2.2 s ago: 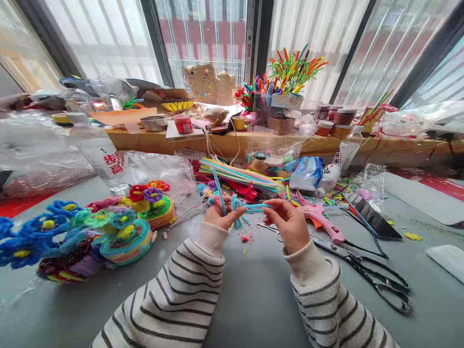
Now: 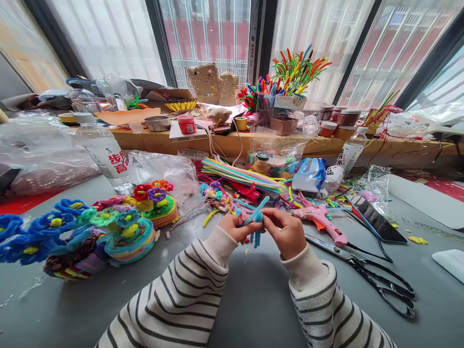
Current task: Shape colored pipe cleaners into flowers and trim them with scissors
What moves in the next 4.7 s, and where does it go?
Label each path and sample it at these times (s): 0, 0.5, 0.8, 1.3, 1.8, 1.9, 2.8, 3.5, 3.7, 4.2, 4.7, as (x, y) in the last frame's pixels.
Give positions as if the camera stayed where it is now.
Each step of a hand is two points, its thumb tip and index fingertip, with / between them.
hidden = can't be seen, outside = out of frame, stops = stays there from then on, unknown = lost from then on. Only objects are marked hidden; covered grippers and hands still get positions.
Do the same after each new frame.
light blue pipe cleaner flower: (257, 217) (256, 219) (256, 220) (248, 203) (247, 202) (248, 202) (259, 213) (258, 217) (261, 216) (265, 214) (261, 215)
left hand: (262, 225)/(259, 237) (267, 227)/(267, 238) (263, 225)/(255, 245) (255, 211)/(256, 211) (250, 206)/(255, 206) (251, 207)/(256, 207) (265, 223)/(267, 226) (259, 216)/(258, 244) (261, 214)/(266, 232) (252, 206)/(271, 219) (263, 217)/(269, 220)
right hand: (263, 218)/(257, 215) (265, 219)/(255, 214) (257, 225)/(251, 213) (301, 196)/(300, 198) (293, 197)/(291, 201) (289, 197)/(286, 200) (270, 209)/(264, 210) (263, 217)/(256, 212) (266, 213)/(264, 210) (273, 208)/(269, 207) (266, 212)/(263, 210)

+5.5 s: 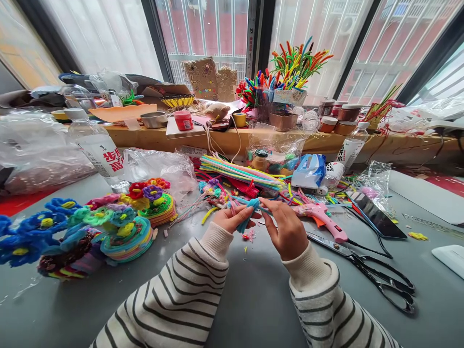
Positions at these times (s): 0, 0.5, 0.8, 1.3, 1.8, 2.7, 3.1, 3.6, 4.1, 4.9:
light blue pipe cleaner flower: (253, 206) (257, 208) (257, 210) (251, 212) (254, 213) (253, 220) (258, 217) (255, 215) (254, 210) (253, 209)
left hand: (255, 209)/(258, 210) (260, 213)/(264, 212) (259, 213)/(264, 216) (253, 209)/(263, 216) (255, 208)/(263, 210) (244, 198)/(264, 221) (241, 196)/(258, 204) (259, 215)/(252, 208) (257, 218)/(263, 211) (251, 216)/(257, 212)
right hand: (265, 214)/(257, 198) (264, 214)/(262, 203) (265, 214)/(260, 202) (256, 221)/(254, 207) (259, 219)/(259, 222) (266, 216)/(262, 210) (273, 212)/(268, 206) (266, 217)/(263, 209) (261, 217)/(260, 212) (261, 222)/(255, 205)

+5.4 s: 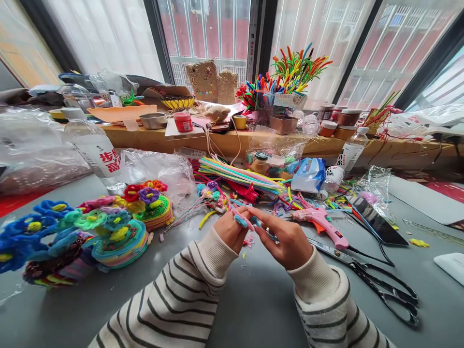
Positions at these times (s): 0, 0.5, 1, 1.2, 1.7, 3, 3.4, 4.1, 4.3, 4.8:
light blue pipe cleaner flower: (254, 220) (255, 221) (254, 220) (254, 219) (254, 221) (257, 219) (261, 226) (262, 231) (259, 233) (253, 234)
left hand: (252, 227)/(261, 219) (246, 220)/(254, 217) (252, 225)/(261, 219) (251, 224)/(260, 220) (256, 228)/(256, 227) (249, 221)/(253, 225) (258, 225)/(257, 236) (258, 230)/(254, 238) (257, 227)/(251, 238) (259, 223)/(246, 244)
right hand: (258, 232)/(248, 211) (258, 230)/(247, 210) (257, 228)/(248, 209) (258, 225)/(251, 209) (262, 224)/(257, 221) (262, 224)/(260, 222) (265, 223)/(263, 228) (257, 236)/(263, 232) (256, 237)/(261, 232) (257, 234)/(259, 232)

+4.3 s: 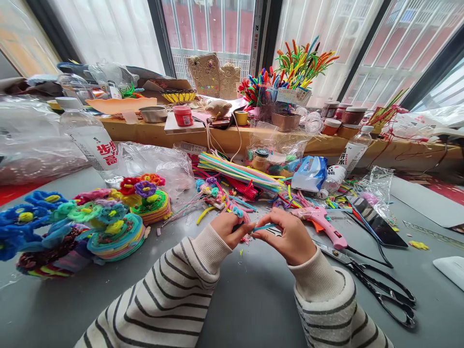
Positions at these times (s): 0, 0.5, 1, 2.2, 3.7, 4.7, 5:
light blue pipe cleaner flower: (257, 229) (250, 230) (242, 229) (243, 211) (243, 213) (250, 212) (249, 214)
left hand: (254, 224)/(248, 234) (257, 219)/(243, 240) (250, 216)/(249, 234) (252, 213)/(245, 220) (251, 211)/(244, 215) (249, 211)/(248, 207) (251, 221)/(254, 204)
right hand: (253, 233)/(258, 229) (255, 230)/(256, 229) (259, 226)/(256, 226) (244, 229)/(249, 228) (250, 225)/(250, 232) (254, 221)/(252, 224) (252, 229)/(251, 235)

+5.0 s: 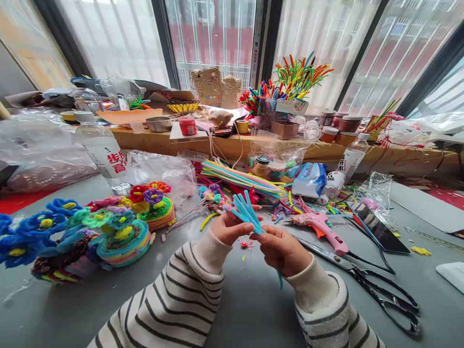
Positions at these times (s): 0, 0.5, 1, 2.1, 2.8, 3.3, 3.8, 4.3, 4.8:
light blue pipe cleaner flower: (252, 218) (252, 212) (254, 214) (245, 216) (240, 216) (249, 213) (242, 213) (250, 216) (244, 213)
left hand: (255, 225)/(256, 209) (252, 215)/(250, 206) (256, 221)/(253, 222) (254, 217)/(243, 230) (250, 213)/(239, 228) (255, 222)/(260, 212) (253, 216)/(248, 216) (256, 223)/(260, 211) (253, 219)/(248, 224)
right hand: (255, 233)/(254, 238) (256, 227)/(254, 225) (255, 225)/(251, 228) (248, 233)/(252, 240) (249, 232)/(245, 228) (258, 230)/(253, 241) (245, 233)/(244, 235) (255, 227)/(251, 237) (249, 230)/(246, 236)

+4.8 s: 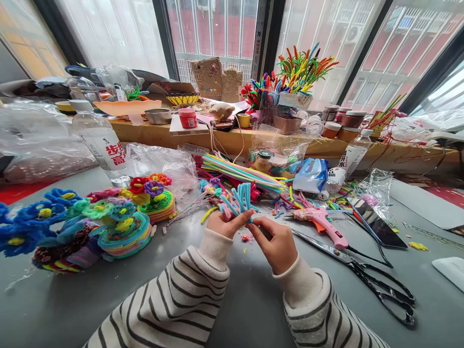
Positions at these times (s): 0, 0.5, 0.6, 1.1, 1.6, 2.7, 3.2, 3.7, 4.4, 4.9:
light blue pipe cleaner flower: (246, 207) (245, 207) (245, 215) (263, 216) (264, 218) (266, 215) (267, 212) (269, 212) (267, 211) (265, 212)
left hand: (254, 213)/(249, 218) (252, 210)/(249, 212) (251, 208)/(248, 209) (268, 228)/(262, 233) (266, 233)/(261, 239) (264, 222)/(264, 229) (264, 222)/(264, 229) (267, 222)/(261, 223) (262, 229)/(261, 225) (265, 231)/(262, 233)
right hand: (250, 224)/(247, 229) (248, 229)/(245, 233) (252, 227)/(246, 238) (271, 209)/(273, 217) (263, 218)/(272, 231) (267, 213)/(266, 224) (269, 214)/(266, 224) (270, 212)/(269, 222) (267, 213)/(266, 221) (265, 215)/(263, 221)

